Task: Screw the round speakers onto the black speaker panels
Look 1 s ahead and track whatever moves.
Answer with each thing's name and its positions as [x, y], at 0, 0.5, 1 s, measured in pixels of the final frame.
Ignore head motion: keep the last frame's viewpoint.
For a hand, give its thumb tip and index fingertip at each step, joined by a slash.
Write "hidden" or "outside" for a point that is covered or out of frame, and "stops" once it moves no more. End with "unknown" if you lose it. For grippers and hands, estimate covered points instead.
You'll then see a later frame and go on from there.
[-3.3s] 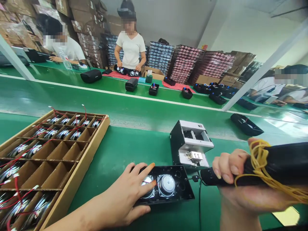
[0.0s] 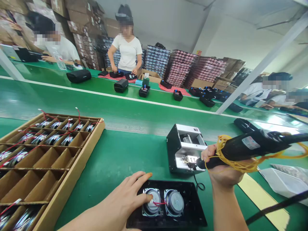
black electric screwdriver with yellow bands: [236, 150] [251, 168] [198, 210]
right hand: [254, 158]/[215, 146] [281, 185]/[240, 147] [201, 194]/[188, 217]

